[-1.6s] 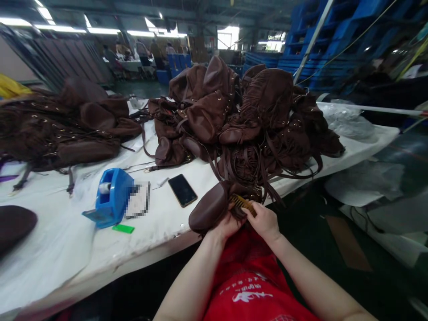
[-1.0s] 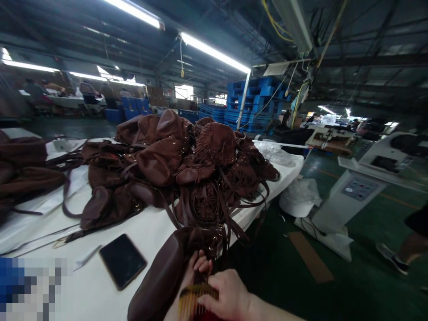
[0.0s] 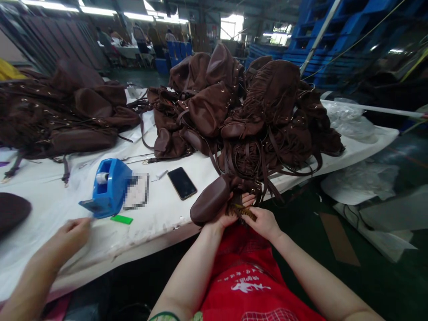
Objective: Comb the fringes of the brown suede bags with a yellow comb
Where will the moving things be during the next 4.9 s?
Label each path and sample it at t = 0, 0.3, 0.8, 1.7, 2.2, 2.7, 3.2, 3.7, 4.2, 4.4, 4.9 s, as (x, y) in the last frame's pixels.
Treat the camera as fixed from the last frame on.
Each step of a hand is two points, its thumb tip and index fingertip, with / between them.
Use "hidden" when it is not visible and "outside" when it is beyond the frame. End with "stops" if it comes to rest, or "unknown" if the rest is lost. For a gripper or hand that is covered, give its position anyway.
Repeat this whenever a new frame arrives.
yellow wide-tooth comb: (242, 211) (239, 228) (255, 201) (250, 201) (256, 209) (252, 220) (259, 197) (249, 205) (237, 242) (251, 205) (246, 221)
left hand: (232, 195)/(240, 193) (235, 195)/(246, 196) (235, 196)/(244, 196) (232, 192)/(251, 204) (233, 194)/(245, 194) (233, 192)/(248, 196) (235, 193)/(252, 203) (236, 196)/(250, 204) (238, 197)/(250, 199) (237, 196)/(249, 197) (236, 196)/(246, 196)
right hand: (243, 216)/(249, 218) (241, 233)/(250, 235) (256, 210)/(257, 214) (251, 207)/(256, 210) (252, 211)/(259, 215) (249, 221)/(254, 223) (262, 204)/(263, 209) (250, 209)/(255, 212) (241, 244)/(251, 243) (251, 212)/(260, 216) (247, 226)/(254, 226)

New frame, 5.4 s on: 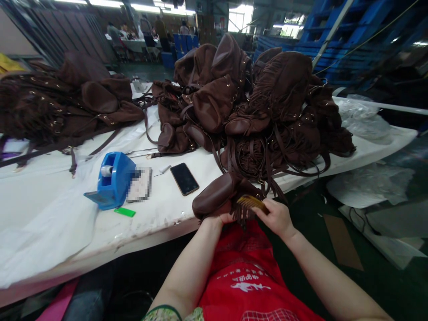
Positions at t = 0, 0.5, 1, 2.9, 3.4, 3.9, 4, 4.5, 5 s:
yellow wide-tooth comb: (251, 202) (243, 225) (251, 195) hidden (248, 205) (240, 251) (245, 242) (251, 227) (271, 233)
right hand: (251, 212)/(260, 215) (244, 231)/(252, 231) (253, 201)/(261, 205) unknown

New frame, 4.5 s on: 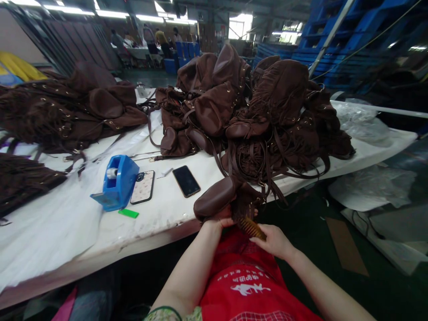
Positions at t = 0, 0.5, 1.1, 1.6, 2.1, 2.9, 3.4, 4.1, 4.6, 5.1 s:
yellow wide-tooth comb: (252, 228) (271, 233) (270, 135) (263, 152) (266, 149) (233, 190) (234, 215) (236, 263) (242, 212) (232, 198)
brown suede fringed bag: (227, 197) (227, 194) (242, 160) (239, 162) (242, 161) (233, 183) (239, 184) (238, 189) stops
left hand: (237, 196)/(249, 198) (241, 196)/(243, 200) (251, 228)/(250, 231) (218, 185)/(217, 178) (233, 180)/(233, 182) (229, 213)/(230, 212) (229, 172)/(231, 155) (224, 176)/(220, 172) (225, 177)/(221, 177) (226, 177)/(223, 177)
right hand: (251, 239)/(254, 236) (278, 257)/(272, 243) (262, 153)/(267, 152) (259, 162)/(263, 161) (261, 160)/(264, 159) (243, 192)/(244, 194) (238, 220)/(245, 218) (244, 262)/(252, 256) (242, 214)/(251, 215) (239, 204)/(246, 207)

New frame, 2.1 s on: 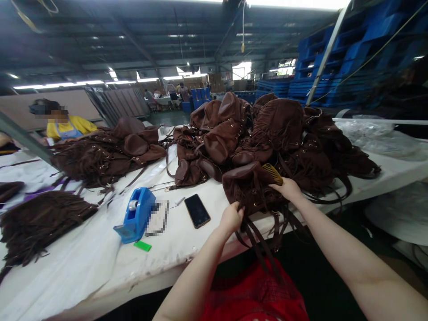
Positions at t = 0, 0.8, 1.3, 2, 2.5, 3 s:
yellow wide-tooth comb: (273, 174) (242, 219) (246, 249) (252, 315) (255, 245) (243, 228)
brown suede fringed bag: (250, 187) (242, 211) (248, 212) (249, 217) stops
left hand: (242, 209)/(242, 210) (240, 246)/(241, 246) (237, 200)/(237, 183) (233, 204)/(229, 199) (234, 205)/(231, 205) (235, 205)/(232, 204)
right hand: (270, 184)/(273, 184) (252, 222)/(255, 224) (250, 255)/(259, 252) (261, 314)/(271, 306) (255, 248)/(265, 249) (250, 236)/(258, 239)

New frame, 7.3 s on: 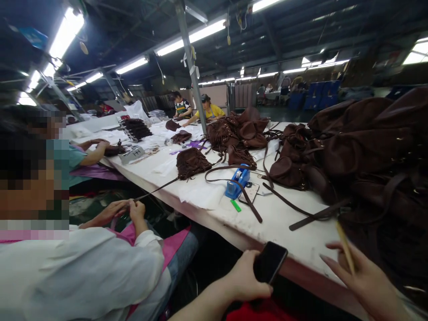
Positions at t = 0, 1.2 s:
yellow wide-tooth comb: (346, 248) (220, 181)
black smartphone: (269, 266) (218, 200)
left hand: (276, 299)/(265, 259) (223, 209)/(215, 200)
right hand: (308, 243)/(309, 238) (219, 187)/(218, 188)

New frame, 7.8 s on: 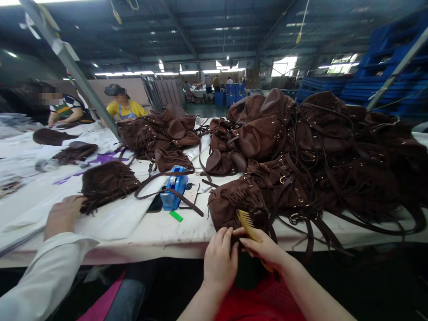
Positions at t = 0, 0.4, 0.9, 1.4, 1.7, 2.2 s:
yellow wide-tooth comb: (250, 230) (243, 227) (252, 224) (262, 230) (268, 228) (258, 255)
left hand: (231, 243)/(231, 229) (245, 270)/(248, 252) (217, 253)/(224, 244) (221, 231)/(233, 233) (233, 227)/(247, 243) (249, 223)/(250, 230)
right hand: (242, 240)/(236, 235) (235, 240)/(230, 240) (241, 233)/(237, 237) (250, 239)/(241, 240) (258, 235)/(247, 238) (251, 270)/(247, 273)

